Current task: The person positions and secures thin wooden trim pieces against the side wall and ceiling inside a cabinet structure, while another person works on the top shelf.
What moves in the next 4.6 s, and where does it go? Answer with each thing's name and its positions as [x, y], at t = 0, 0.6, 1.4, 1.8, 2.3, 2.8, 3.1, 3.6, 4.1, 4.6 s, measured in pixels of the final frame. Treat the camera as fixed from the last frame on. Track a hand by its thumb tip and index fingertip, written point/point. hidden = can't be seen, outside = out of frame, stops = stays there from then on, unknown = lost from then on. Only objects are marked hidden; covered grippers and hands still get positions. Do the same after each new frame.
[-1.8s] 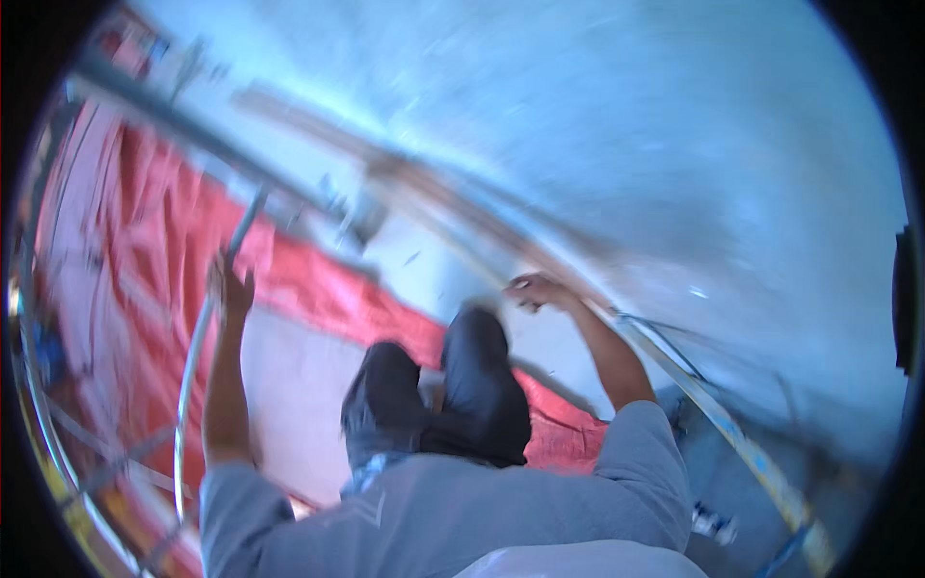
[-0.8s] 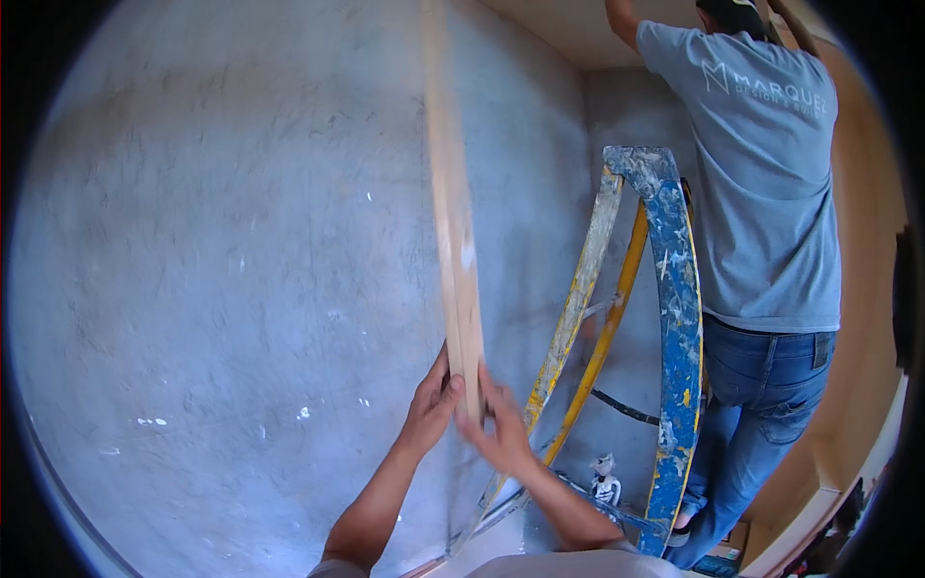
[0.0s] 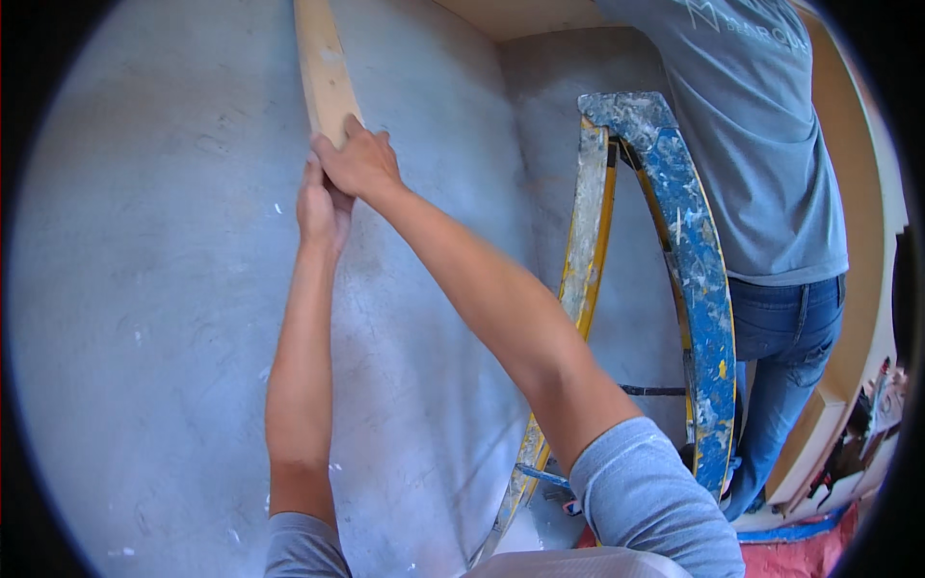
light wooden trim strip: [327, 72] [300, 73] [309, 95] [313, 73] [313, 111] [315, 119] [316, 124] [314, 123] [312, 103] [312, 106]
left hand: [310, 151]/[334, 135] [314, 95]/[306, 96] [316, 127]/[304, 138] [317, 127]/[304, 137] [308, 125]/[293, 139] unknown
right hand: [317, 140]/[357, 126] [282, 96]/[318, 97] [565, 228]/[580, 226] [564, 224]/[584, 230] [553, 238]/[589, 239] stops

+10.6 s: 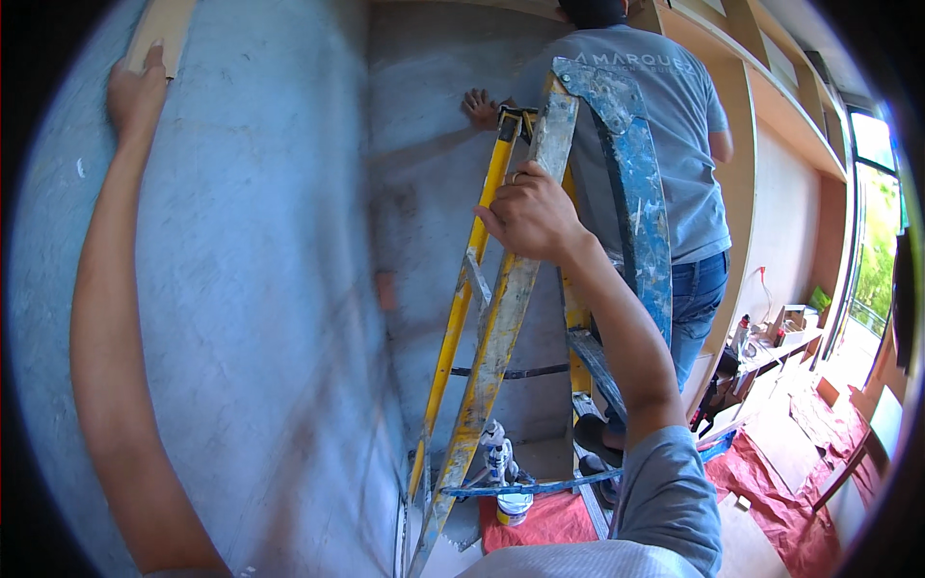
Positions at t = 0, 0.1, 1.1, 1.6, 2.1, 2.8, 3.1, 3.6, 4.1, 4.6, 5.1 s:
light wooden trim strip: [165, 29] [166, 32] outside outside [178, 2] [174, 10] [173, 13] outside outside [173, 14] [172, 24]

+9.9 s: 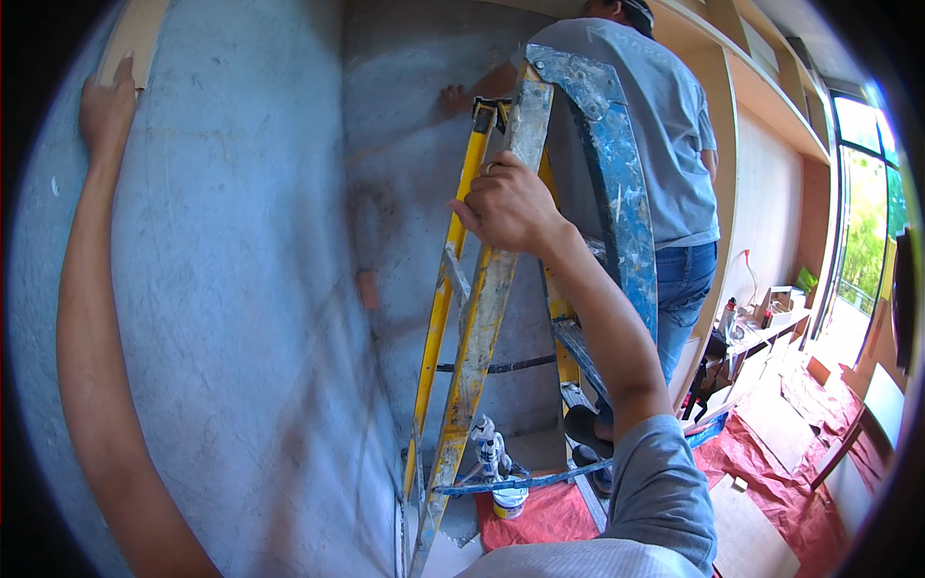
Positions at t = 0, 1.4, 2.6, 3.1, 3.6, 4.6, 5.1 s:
light wooden trim strip: [136, 38] hidden [144, 17] [140, 26] [139, 33] stops

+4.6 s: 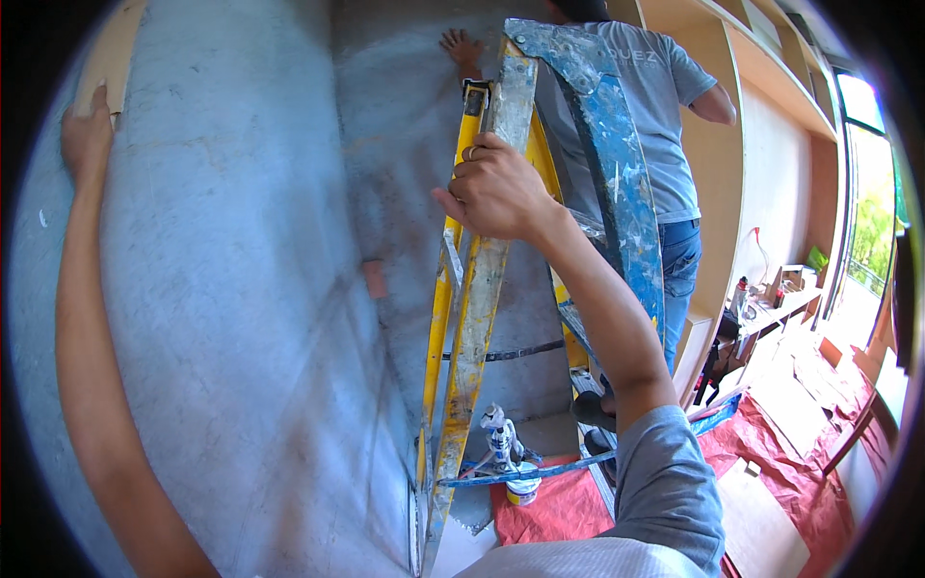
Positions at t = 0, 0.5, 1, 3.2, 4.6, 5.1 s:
light wooden trim strip: [111, 52] [112, 56] [109, 68] [108, 71] hidden [112, 55]

